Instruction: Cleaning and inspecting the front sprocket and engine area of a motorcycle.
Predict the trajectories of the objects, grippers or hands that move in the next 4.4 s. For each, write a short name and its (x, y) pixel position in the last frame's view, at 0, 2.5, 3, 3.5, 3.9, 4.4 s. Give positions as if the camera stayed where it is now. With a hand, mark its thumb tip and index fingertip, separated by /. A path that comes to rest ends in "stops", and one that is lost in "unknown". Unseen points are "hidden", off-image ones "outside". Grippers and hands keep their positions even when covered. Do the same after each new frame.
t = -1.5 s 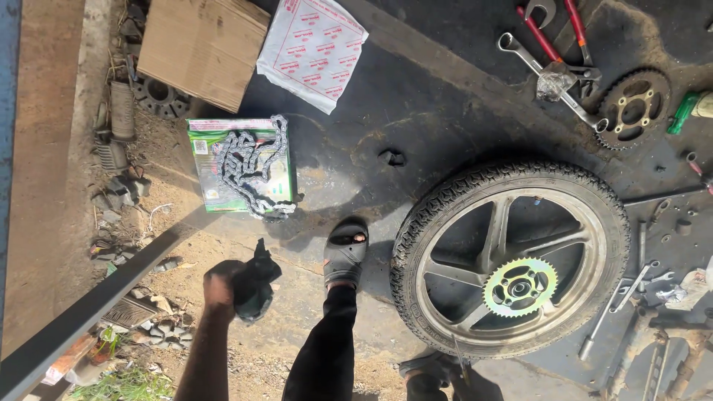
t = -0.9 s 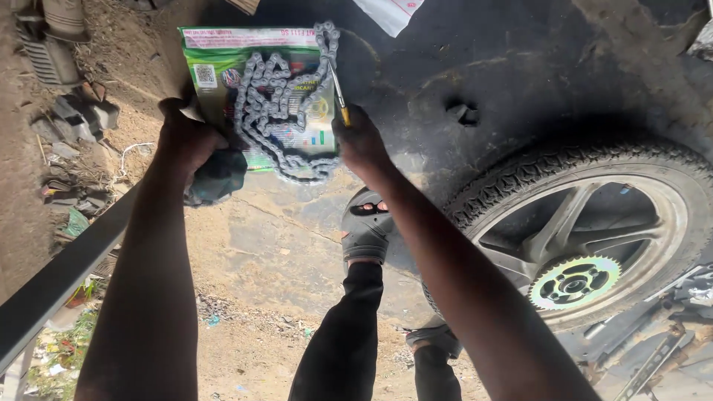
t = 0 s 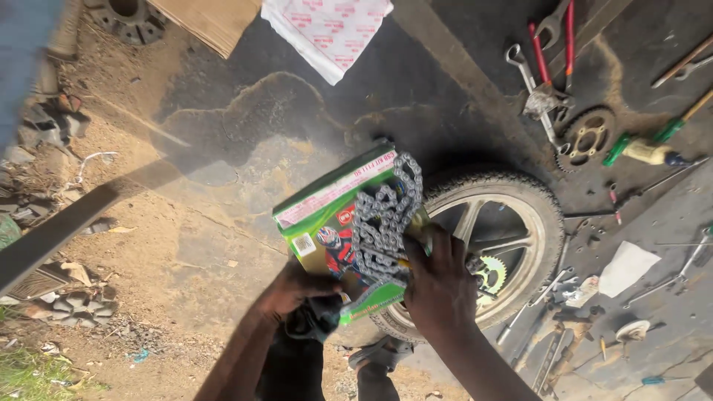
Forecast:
dark teal rag: (314, 316) hidden hidden hidden hidden outside
yellow-handled screwdriver: (399, 263) hidden hidden hidden (649, 26) hidden
left hand: (337, 290)/(343, 264) outside outside (400, 15)/outside outside outside

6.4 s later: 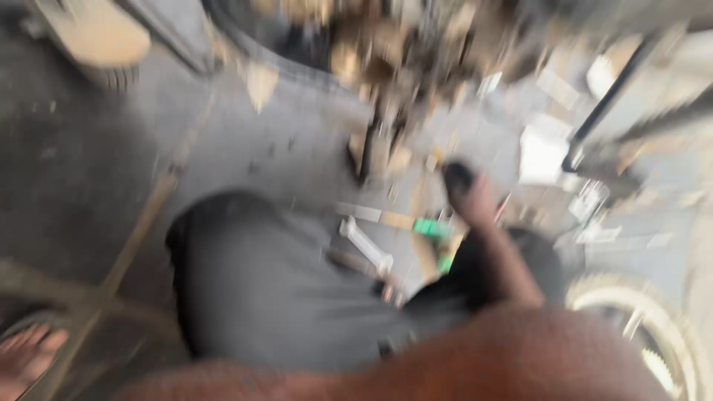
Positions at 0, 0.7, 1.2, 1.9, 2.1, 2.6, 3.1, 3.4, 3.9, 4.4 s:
dark teal rag: hidden (386, 82) (353, 115) stops
yellow-handled screwdriver: hidden (458, 118) (440, 121) (436, 103) (446, 95) (437, 110) (444, 107) (468, 123) (491, 109) (445, 88)
small gold front sprocket: hidden outside (362, 12) (346, 14) (342, 15) (332, 16) (341, 20) (337, 30) (343, 32) (338, 36)
right hand: (450, 181)/(457, 180) (448, 141)/(457, 117) (441, 138)/(445, 123) (420, 117)/(437, 94) (420, 120)/(437, 103) (435, 131)/(439, 113) (435, 131)/(439, 121) (456, 136)/(462, 126) (481, 126)/(492, 107) (442, 114)/(451, 99)

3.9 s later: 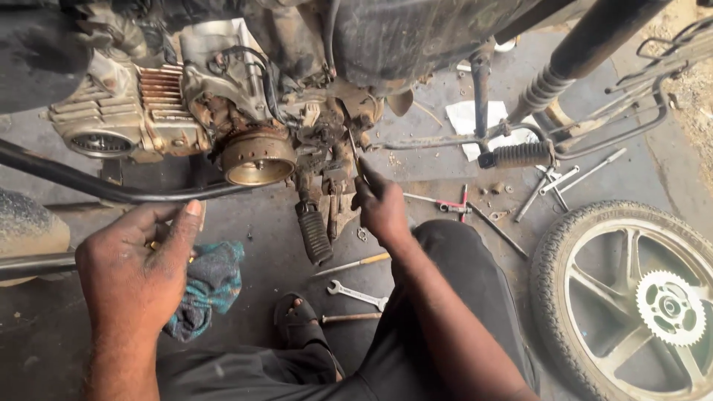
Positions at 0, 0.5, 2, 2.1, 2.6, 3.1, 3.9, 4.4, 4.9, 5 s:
yellow-handled screwdriver: (358, 162) (311, 168) (348, 125) (341, 124) (332, 128) (330, 125) (338, 126) (342, 128) (336, 141) (335, 146)
right hand: (355, 181)/(360, 157) (319, 190)/(322, 171) (369, 122)/(367, 128) (368, 120)/(371, 126) (355, 123)/(371, 122) (356, 120)/(353, 122) (367, 113)/(371, 122) (370, 127)/(363, 130) (358, 151)/(354, 141) (343, 159)/(342, 145)

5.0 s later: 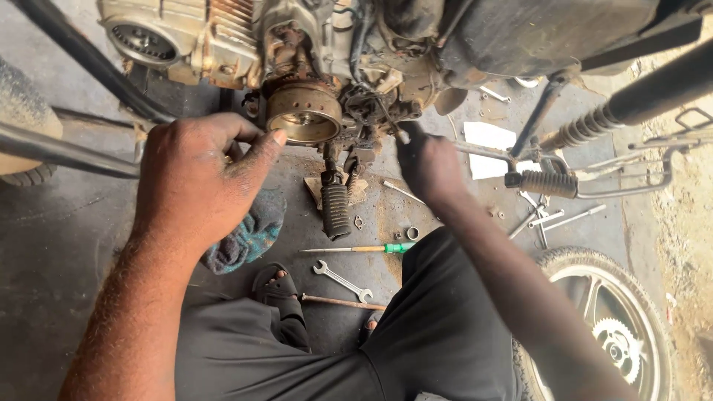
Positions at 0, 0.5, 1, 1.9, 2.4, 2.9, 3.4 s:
yellow-handled screwdriver: (396, 127) (399, 132) (409, 133) (413, 136) (400, 149) stops
small gold front sprocket: hidden hidden hidden (199, 179) (197, 179) (228, 179) (223, 177)
left hand: (282, 141)/(260, 147) (281, 144)/(262, 146) (283, 142)/(265, 134) (228, 143)/(213, 153) (220, 150)/(209, 158) (262, 155)/(245, 156) (259, 152)/(242, 150)
right hand: (400, 143)/(402, 129) (400, 159)/(404, 150) (398, 154)/(404, 149) (395, 150)/(398, 146) (389, 150)/(386, 153) (381, 155)/(385, 149) (392, 156)/(391, 159)

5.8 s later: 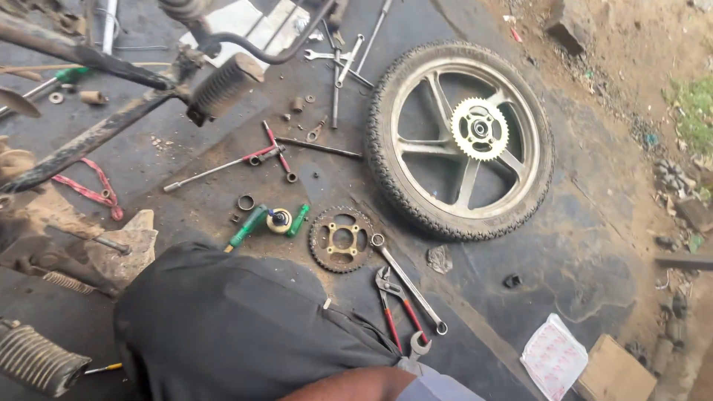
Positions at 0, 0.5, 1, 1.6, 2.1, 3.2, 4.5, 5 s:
dark teal rag: hidden hidden hidden (114, 364) (39, 332) (48, 328) (59, 301) (44, 303)

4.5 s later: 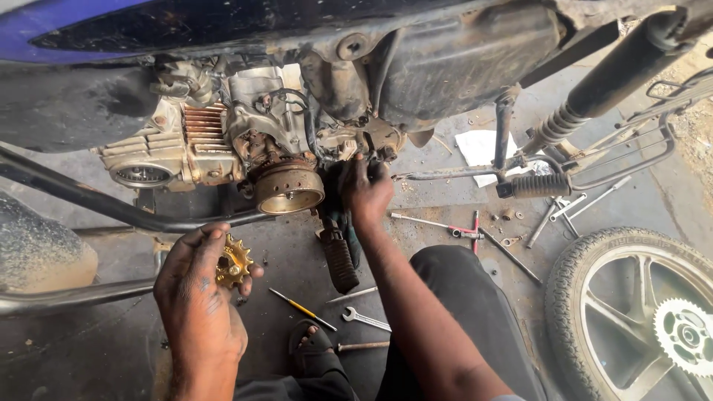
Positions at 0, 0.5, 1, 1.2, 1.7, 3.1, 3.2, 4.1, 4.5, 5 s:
dark teal rag: (343, 206) (355, 205) (378, 201) (372, 193) (353, 213) (350, 200) (353, 199) (360, 202) (352, 211) (349, 209)
small gold front sprocket: (230, 263) (236, 256) (243, 252) (240, 251) (245, 254) (234, 268) (234, 270) (141, 274) (127, 272) (140, 287)
left hand: (213, 235)/(224, 232) (217, 227)/(227, 224) (225, 228)/(234, 224) (224, 227)/(232, 223) (231, 224)/(241, 223) (221, 236)/(232, 236) (221, 238)/(231, 237) (132, 240)/(164, 274) (109, 241)/(132, 241) (123, 252)/(143, 253)
right hand: (357, 159)/(359, 167) (336, 174)/(341, 162) (338, 176)/(346, 171) (334, 194)/(342, 175) (368, 197)/(371, 193) (360, 183)/(357, 174) (359, 173)/(359, 168) (358, 186)/(360, 174) (345, 187)/(344, 183) (359, 186)/(355, 184)

